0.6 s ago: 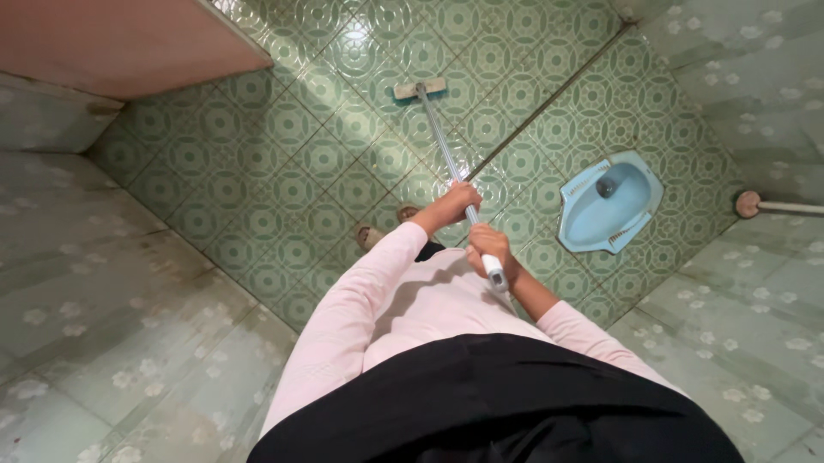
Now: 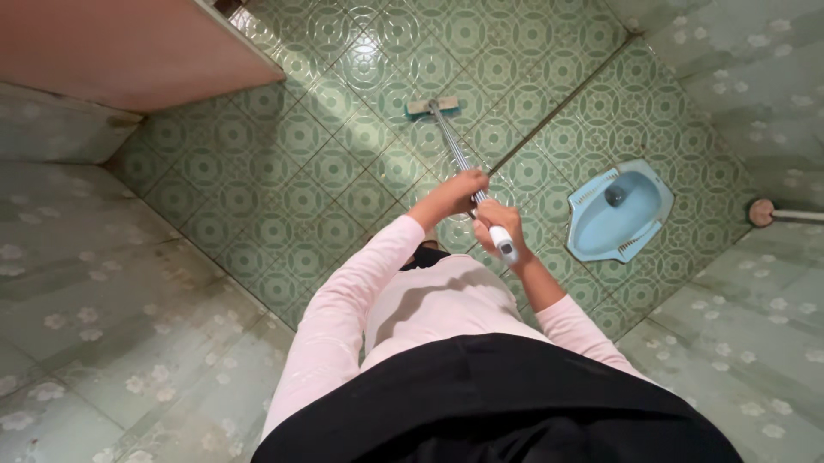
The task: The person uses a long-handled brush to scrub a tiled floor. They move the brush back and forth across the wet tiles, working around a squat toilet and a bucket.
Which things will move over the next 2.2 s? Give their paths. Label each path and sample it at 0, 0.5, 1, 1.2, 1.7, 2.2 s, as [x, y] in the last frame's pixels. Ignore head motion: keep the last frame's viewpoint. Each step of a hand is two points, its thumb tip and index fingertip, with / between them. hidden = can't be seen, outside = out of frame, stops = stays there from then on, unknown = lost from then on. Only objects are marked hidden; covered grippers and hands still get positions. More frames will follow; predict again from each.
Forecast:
long-handled scrub brush: [457, 156] [445, 109] [410, 111] [407, 107] [382, 130] [375, 180]
left hand: [479, 201]/[483, 189] [465, 161]/[471, 155] [433, 157]/[436, 152] [432, 160]/[438, 152] [425, 160]/[424, 155] [420, 204]/[420, 196]
right hand: [475, 219]/[487, 224] [454, 187]/[466, 189] [413, 210]/[424, 207] [426, 187]/[436, 183] [420, 190]/[429, 187] [423, 242]/[431, 235]

